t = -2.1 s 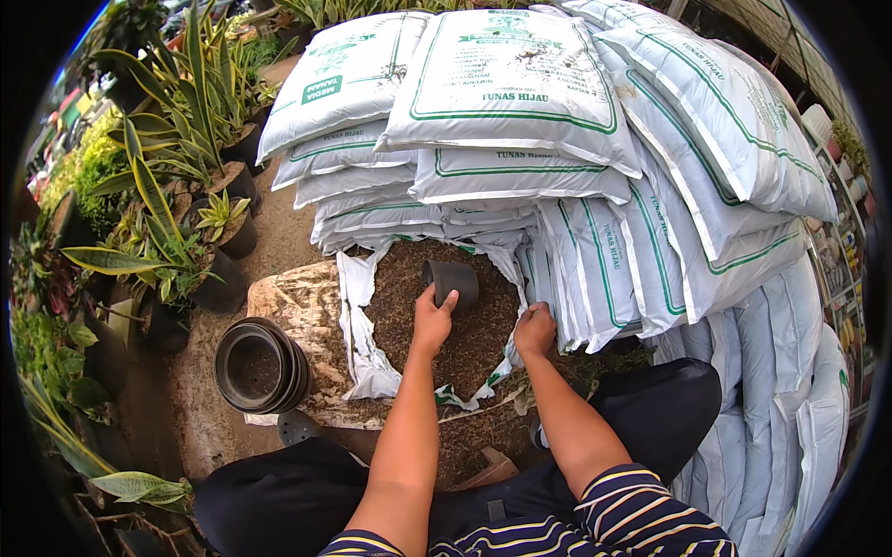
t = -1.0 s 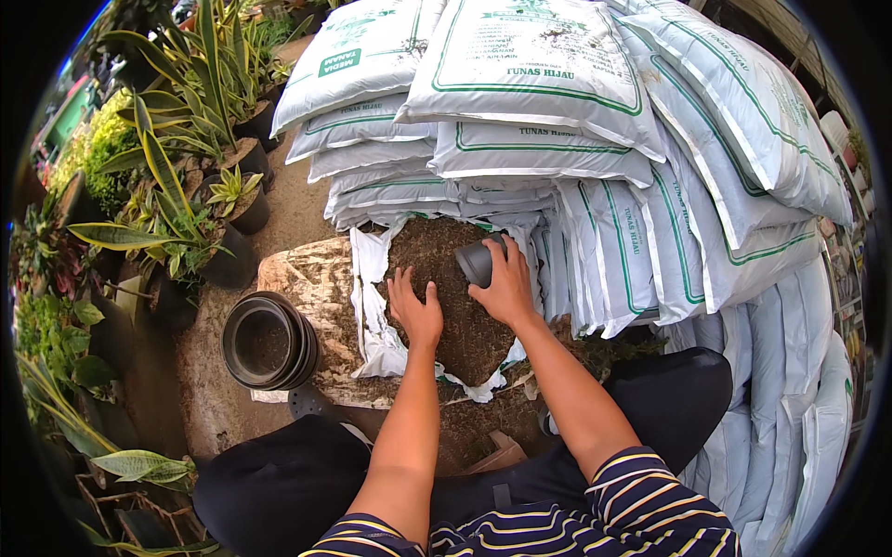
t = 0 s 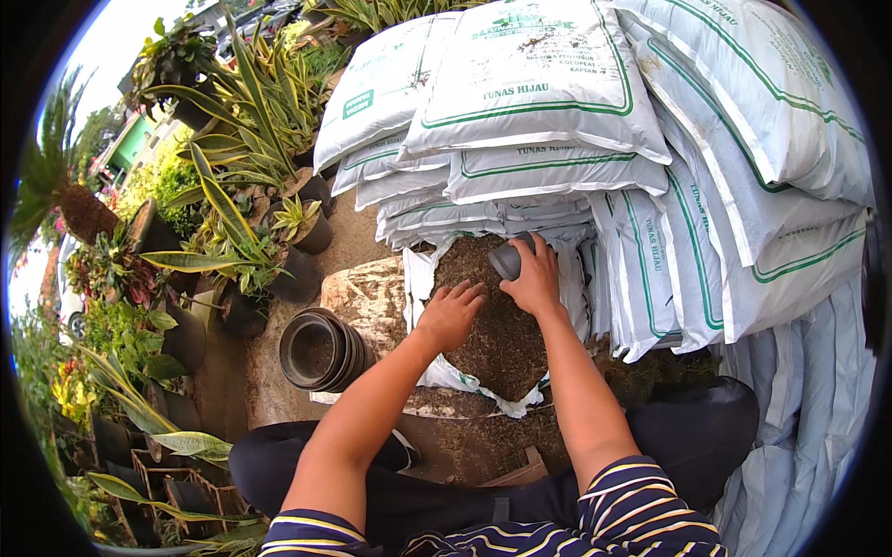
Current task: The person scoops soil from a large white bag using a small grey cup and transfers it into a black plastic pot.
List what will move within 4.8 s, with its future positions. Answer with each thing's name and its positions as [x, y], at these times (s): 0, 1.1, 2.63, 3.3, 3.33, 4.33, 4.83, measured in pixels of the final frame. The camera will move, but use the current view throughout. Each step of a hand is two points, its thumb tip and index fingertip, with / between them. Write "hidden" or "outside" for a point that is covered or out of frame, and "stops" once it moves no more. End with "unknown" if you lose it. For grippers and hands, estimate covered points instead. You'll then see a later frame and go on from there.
small grey plastic cup: [511, 258] [499, 249] [459, 312] [451, 327] [451, 328] [449, 326] [479, 279]
left hand: [464, 319]/[478, 296] [412, 334]/[433, 315] [425, 357]/[431, 354] [414, 350]/[420, 351] [413, 351]/[420, 352] [411, 350]/[418, 347] [438, 303]/[426, 293]
right hand: [504, 283]/[514, 243] [507, 278]/[495, 233] [464, 344]/[460, 294] [451, 357]/[453, 312] [450, 356]/[452, 311] [453, 357]/[452, 310] [463, 303]/[489, 260]

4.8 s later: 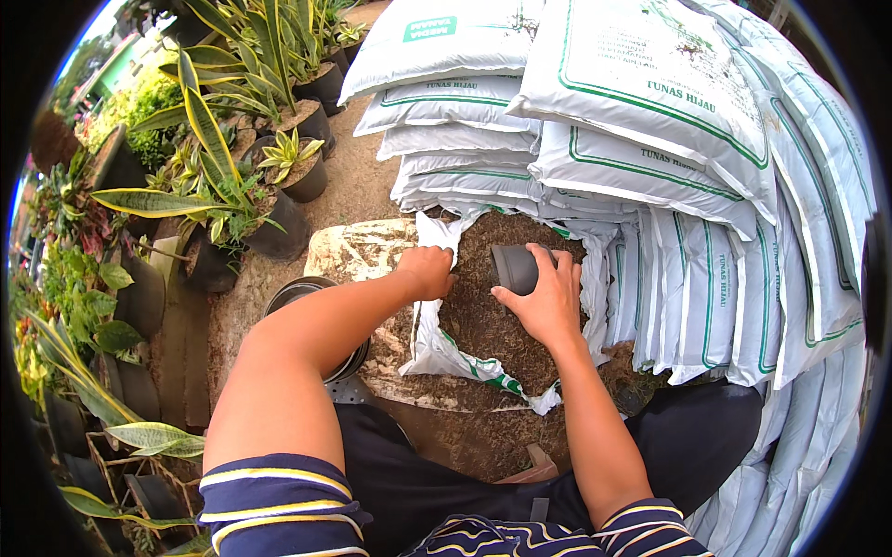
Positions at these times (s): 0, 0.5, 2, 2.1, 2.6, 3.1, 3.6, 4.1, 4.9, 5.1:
small grey plastic cup: [520, 269] [509, 279] [476, 252] [499, 255] [464, 247] [486, 257] [451, 248] [512, 244] [549, 259] [563, 263]
left hand: [453, 284]/[438, 268] [455, 257]/[442, 247] [428, 245]/[423, 246] [431, 246]/[425, 247] [427, 243]/[422, 246] [428, 240]/[429, 244] [420, 240]/[419, 242] [526, 248]/[505, 234] [532, 281]/[543, 235] [546, 284]/[557, 241]
right hand: [499, 293]/[533, 249] [499, 312]/[531, 251] [479, 282]/[500, 230] [495, 289]/[517, 234] [467, 275]/[482, 226] [503, 285]/[479, 232] [476, 274]/[452, 226] [512, 264]/[538, 249] [605, 271]/[605, 280] [605, 274]/[603, 282]

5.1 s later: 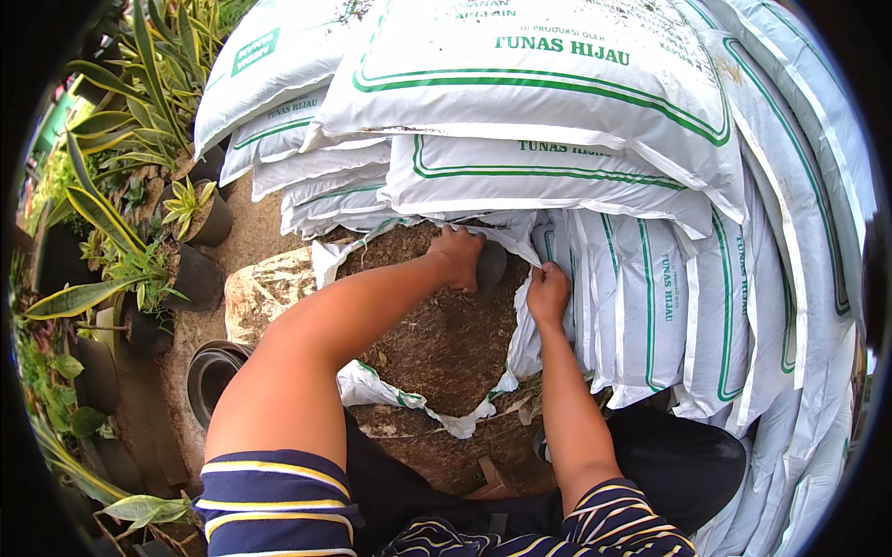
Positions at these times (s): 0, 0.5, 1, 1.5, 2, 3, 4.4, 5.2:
small grey plastic cup: [485, 263] [470, 273] [498, 289] [514, 304] [481, 325] [466, 275] [494, 360] [506, 324]
left hand: [467, 291]/[476, 239] [440, 295]/[483, 249] [475, 309]/[499, 269] [485, 321]/[525, 276] [453, 337]/[501, 302] [446, 296]/[486, 251] [383, 371]/[404, 344] [375, 377]/[394, 373]
right hand: [536, 266]/[537, 274] [532, 315]/[542, 303] [546, 314]/[544, 317] [545, 310]/[543, 315] [523, 357]/[533, 365] [529, 352]/[533, 367] [467, 375]/[494, 313] [491, 350]/[520, 275]

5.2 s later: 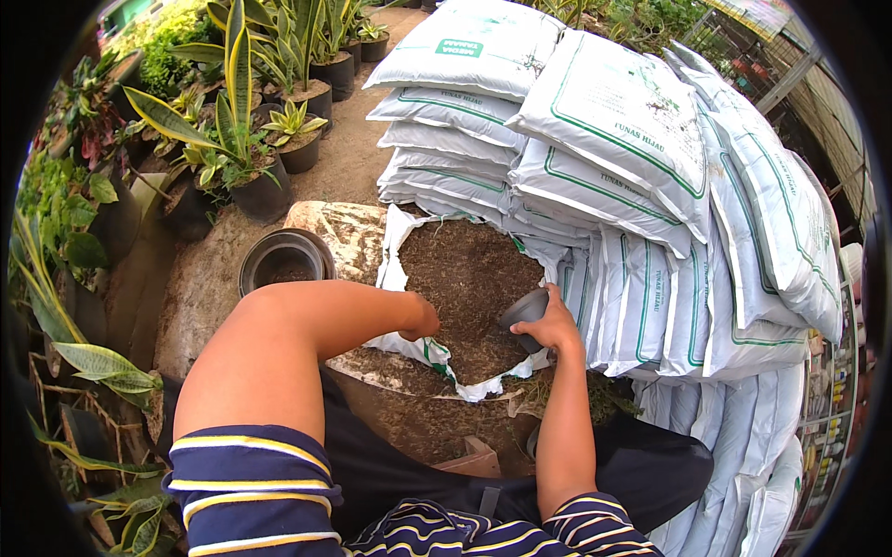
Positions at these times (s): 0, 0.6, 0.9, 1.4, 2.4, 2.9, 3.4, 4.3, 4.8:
small grey plastic cup: [530, 316] [493, 311] [519, 276] [503, 291] [509, 270] [510, 275] [502, 241] [498, 295] [453, 312]
left hand: [406, 329]/[419, 334] [402, 329]/[407, 331] [409, 320]/[411, 319] [401, 331]/[410, 334] [402, 323]/[413, 330] [400, 318]/[410, 319] [389, 316]/[401, 322] [392, 310]/[402, 314] [382, 323]/[404, 321]
right hand: [514, 331]/[549, 285] [472, 325]/[503, 293] [496, 299]/[525, 256] [485, 313]/[505, 274] [513, 298]/[519, 245] [495, 303]/[516, 260] [506, 276]/[504, 227] [483, 317]/[510, 279] [452, 344]/[449, 293]

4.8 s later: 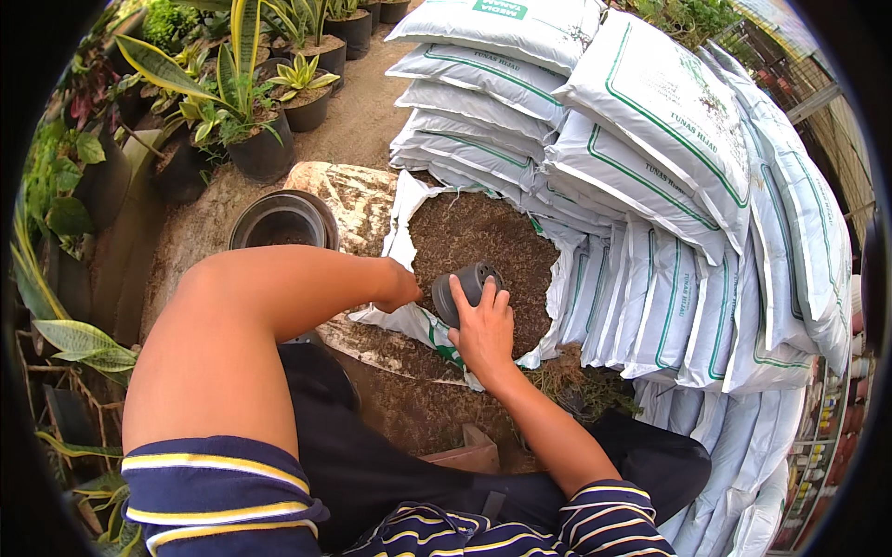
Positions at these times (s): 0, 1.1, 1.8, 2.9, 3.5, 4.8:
small grey plastic cup: [466, 292] [536, 255] [527, 256] [537, 255] [501, 302] [513, 262]
left hand: [386, 299]/[409, 298] [398, 300]/[404, 300] [433, 290]/[439, 276] [444, 298]/[443, 283] [438, 273]/[460, 270] [436, 269]/[451, 260]
right hand: [461, 327]/[463, 272] [526, 283]/[554, 236] [505, 284]/[542, 240] [524, 279]/[549, 241] [489, 288]/[522, 281] [498, 287]/[523, 243]

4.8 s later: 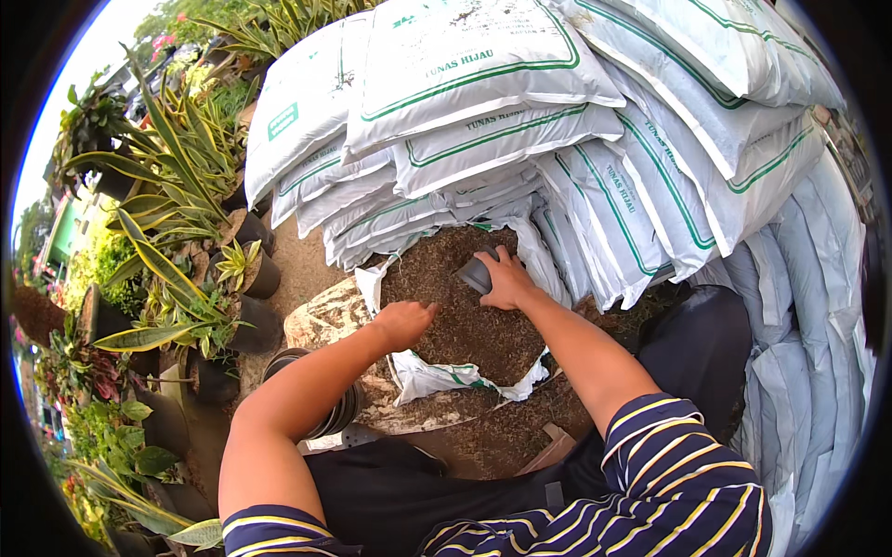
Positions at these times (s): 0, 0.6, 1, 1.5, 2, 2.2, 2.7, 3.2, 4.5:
small grey plastic cup: [481, 273] [469, 273] [498, 255] [499, 265] [482, 263] [494, 254] [482, 231] [479, 230] [500, 229]
left hand: [421, 331]/[428, 314] [432, 323]/[414, 321] [434, 317]/[423, 315] [438, 322]/[431, 314] [435, 335]/[426, 326] [438, 335]/[431, 326] [418, 330]/[421, 317] [434, 340]/[430, 327] [443, 323]/[440, 313]
right hand: [485, 301]/[477, 251] [485, 304]/[458, 265] [502, 290]/[491, 244] [493, 290]/[501, 246] [479, 294]/[485, 248] [497, 282]/[490, 237] [490, 265]/[480, 219] [484, 255]/[479, 213] [496, 258]/[500, 212]

